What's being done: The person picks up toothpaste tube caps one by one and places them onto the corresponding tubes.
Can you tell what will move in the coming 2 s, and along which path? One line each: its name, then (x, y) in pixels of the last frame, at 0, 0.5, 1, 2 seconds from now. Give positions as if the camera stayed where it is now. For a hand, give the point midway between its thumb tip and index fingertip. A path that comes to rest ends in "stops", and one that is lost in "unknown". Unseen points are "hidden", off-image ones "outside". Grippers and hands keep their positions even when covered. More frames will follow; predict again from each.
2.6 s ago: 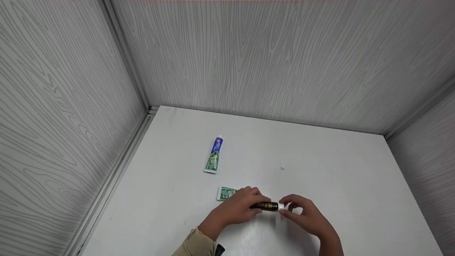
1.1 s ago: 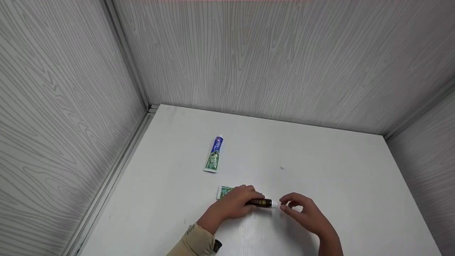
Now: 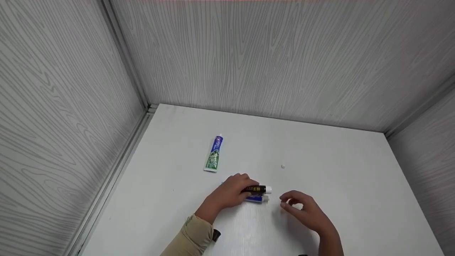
left hand: (252, 186) (248, 179) stops

